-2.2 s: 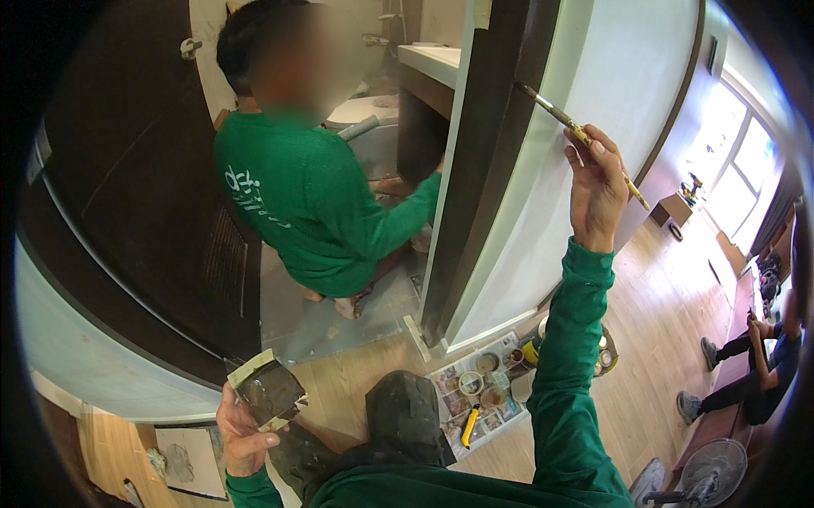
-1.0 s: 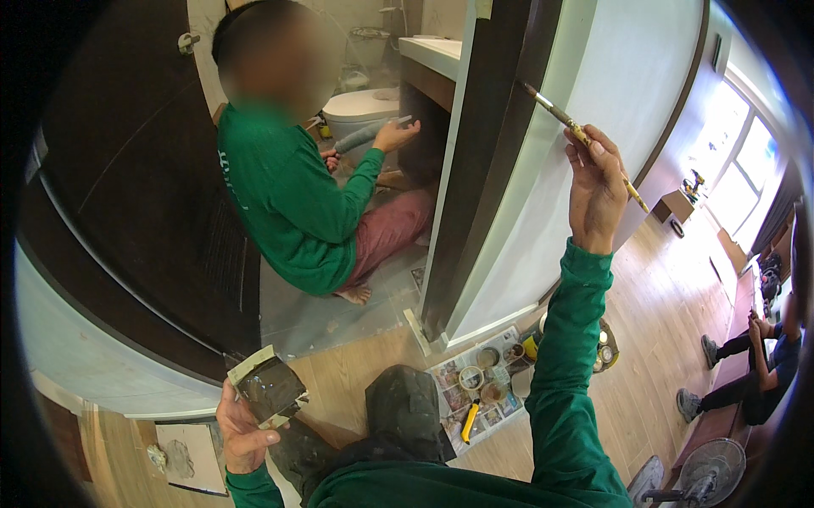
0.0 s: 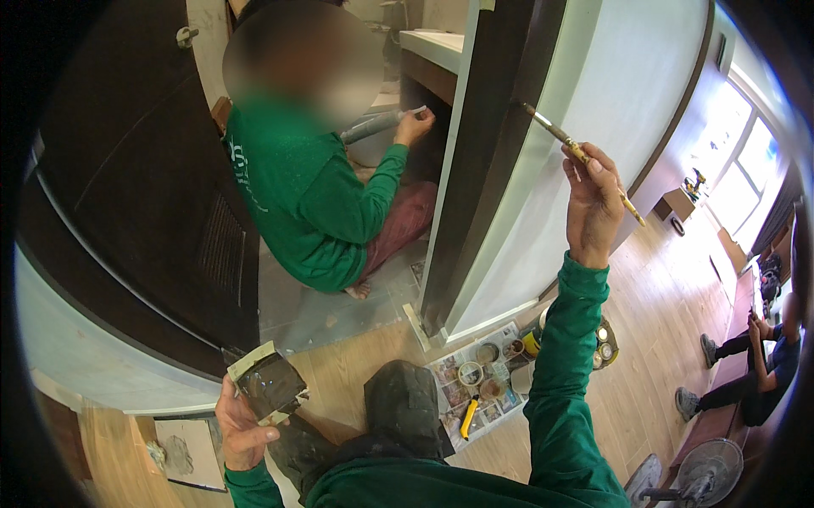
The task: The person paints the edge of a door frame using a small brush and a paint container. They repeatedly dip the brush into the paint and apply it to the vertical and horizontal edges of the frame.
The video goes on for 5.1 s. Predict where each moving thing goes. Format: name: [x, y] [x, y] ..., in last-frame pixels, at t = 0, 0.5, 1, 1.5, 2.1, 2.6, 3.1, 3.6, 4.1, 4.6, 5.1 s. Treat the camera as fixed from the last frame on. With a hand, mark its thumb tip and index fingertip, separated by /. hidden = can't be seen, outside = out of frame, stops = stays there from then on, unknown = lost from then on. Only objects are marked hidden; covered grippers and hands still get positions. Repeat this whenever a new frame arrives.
small wooden-handled paintbrush: [579, 152] [574, 154] [563, 176] [547, 331] [510, 383] [483, 373] [484, 387] [507, 390] [565, 287] [637, 31] [630, 22]
small square paint container with taped edges: [268, 384] [270, 383] [271, 379] [327, 343] [374, 362] [388, 350] [374, 358] [365, 355] [307, 354] [264, 368] [259, 364]
left hand: [279, 431]/[250, 357] [281, 432]/[250, 358] [282, 430]/[253, 349] [332, 403]/[311, 311] [375, 416]/[350, 332] [378, 399]/[365, 318] [365, 404]/[357, 327] [350, 407]/[353, 324] [309, 413]/[293, 318] [274, 421]/[246, 338] [265, 414]/[245, 336]
right hand: [597, 163]/[581, 142] [590, 166]/[576, 146] [573, 184]/[563, 167] [565, 332]/[549, 320] [528, 392]/[518, 375] [463, 376]/[460, 359] [463, 389]/[457, 374] [508, 396]/[496, 378] [590, 297]/[569, 273] [653, 40]/[633, 17] [647, 30]/[626, 9]

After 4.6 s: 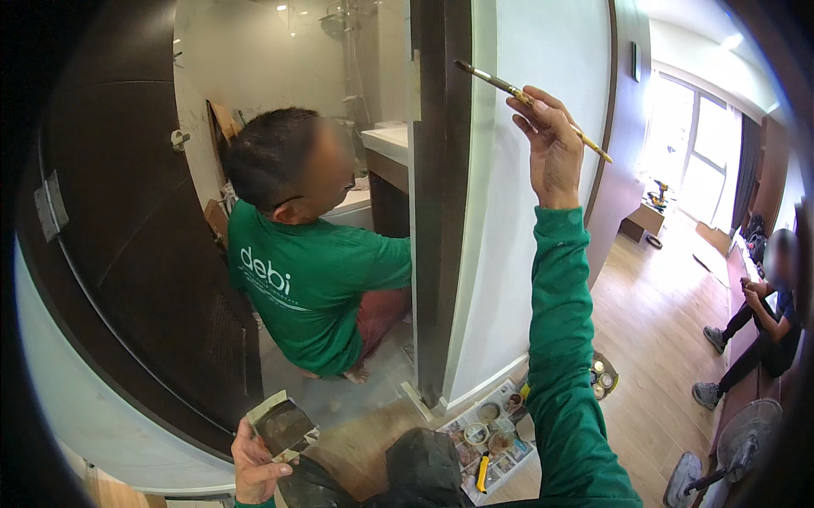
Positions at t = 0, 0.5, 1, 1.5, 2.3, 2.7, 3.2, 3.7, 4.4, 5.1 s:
small wooden-handled paintbrush: [530, 102] [525, 95] [523, 93] [523, 97] [524, 108] [524, 102] [525, 111] [523, 129] [521, 134] [522, 150]
right hand: [543, 104]/[527, 89] [538, 97]/[521, 84] [538, 94]/[521, 83] [535, 96]/[520, 86] [538, 106]/[520, 96] [538, 102]/[522, 93] [538, 112]/[521, 101] [536, 126]/[520, 116] [536, 134]/[519, 124] [535, 151]/[519, 140]

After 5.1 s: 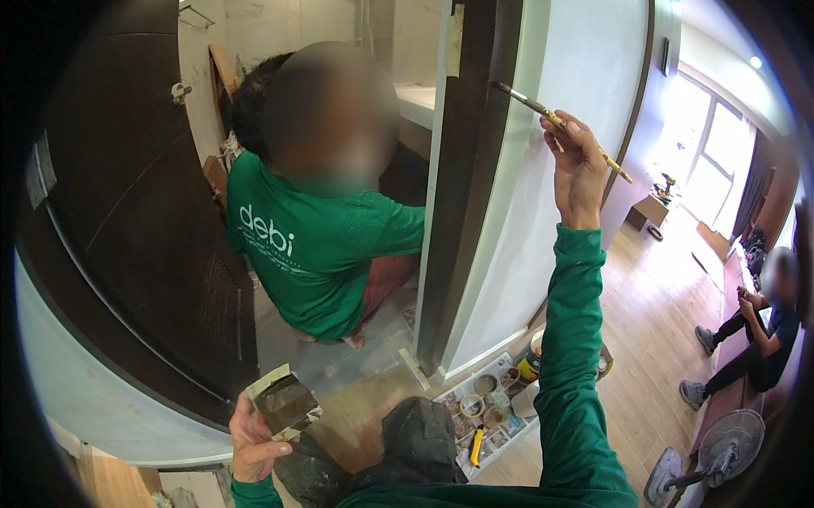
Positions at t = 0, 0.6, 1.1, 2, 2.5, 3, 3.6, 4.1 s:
small wooden-handled paintbrush: [558, 122] [557, 141] [551, 142] [553, 136] [539, 178] [536, 217] [364, 312] [323, 161]
small square paint container with taped edges: [285, 403] [285, 403] [285, 404] [287, 405] [287, 404] [294, 397] [301, 363] [225, 265]
left hand: [293, 448]/[267, 382] [294, 449]/[268, 382] [296, 450]/[267, 384] [296, 452]/[269, 385] [296, 450]/[270, 382] [303, 446]/[277, 374] [293, 410]/[290, 341] [177, 330]/[232, 237]
right hand: [574, 126]/[556, 111] [570, 142]/[553, 128] [565, 145]/[549, 131] [565, 140]/[549, 127] [549, 179]/[535, 168] [548, 221]/[532, 213] [403, 318]/[367, 311] [326, 153]/[310, 168]

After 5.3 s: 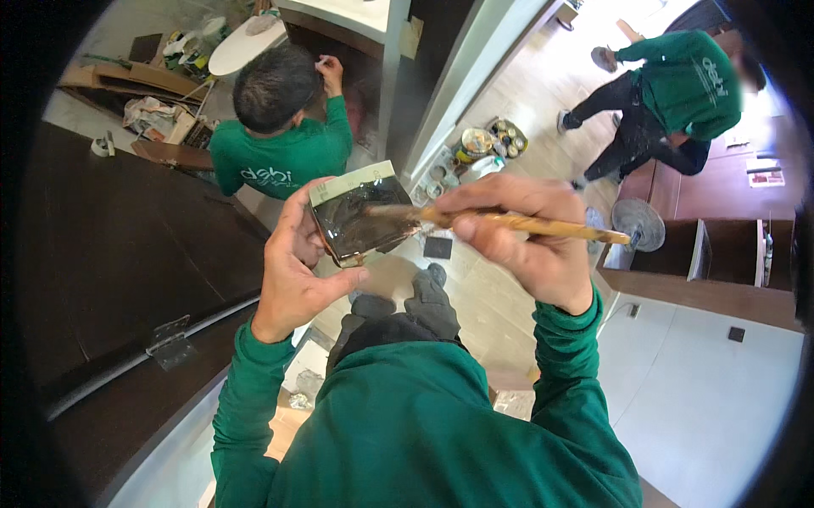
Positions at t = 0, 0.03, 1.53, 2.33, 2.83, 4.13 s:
small wooden-handled paintbrush: [493, 221] [479, 233] [573, 103] [568, 50] outside outside
small square paint container with taped edges: [365, 213] [366, 214] [449, 114] [361, 158] [337, 198] [357, 182]
left hand: [368, 273]/[333, 174] [368, 272]/[336, 175] [467, 167]/[412, 92] [410, 230]/[318, 138] [397, 252]/[286, 190] [417, 234]/[303, 172]
right hand: [465, 224]/[452, 201] [456, 233]/[445, 209] [591, 101]/[563, 95] [595, 59]/[570, 45] [566, 6]/outside outside

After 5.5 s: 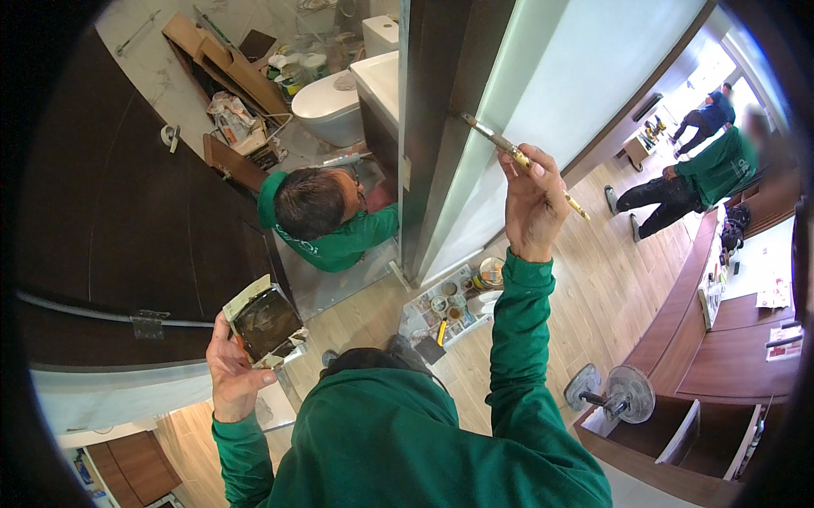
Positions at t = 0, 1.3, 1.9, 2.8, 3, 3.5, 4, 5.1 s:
small wooden-handled paintbrush: [523, 159] [505, 185] [501, 191] [506, 222] [515, 202] [530, 140] [530, 129] [532, 127]
right hand: [540, 171]/[522, 149] [519, 194]/[504, 174] [515, 198]/[499, 179] [521, 223]/[499, 208] [530, 208]/[510, 186] [549, 150]/[529, 127] [548, 136]/[529, 115] [553, 133]/[532, 112]

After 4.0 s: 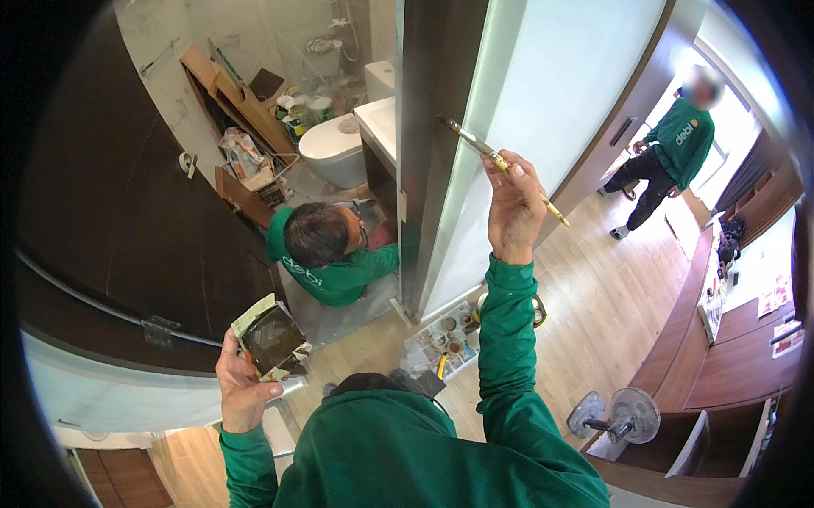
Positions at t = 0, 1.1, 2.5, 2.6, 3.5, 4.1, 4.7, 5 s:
small wooden-handled paintbrush: [504, 165] [506, 163] [504, 178] [504, 179] [503, 182] [502, 183] [501, 216] [490, 218]
right hand: [519, 170]/[502, 153] [523, 166]/[506, 150] [517, 180]/[502, 165] [518, 180]/[502, 165] [515, 185]/[499, 170] [515, 184]/[500, 169] [513, 218]/[501, 208] [503, 219]/[490, 207]

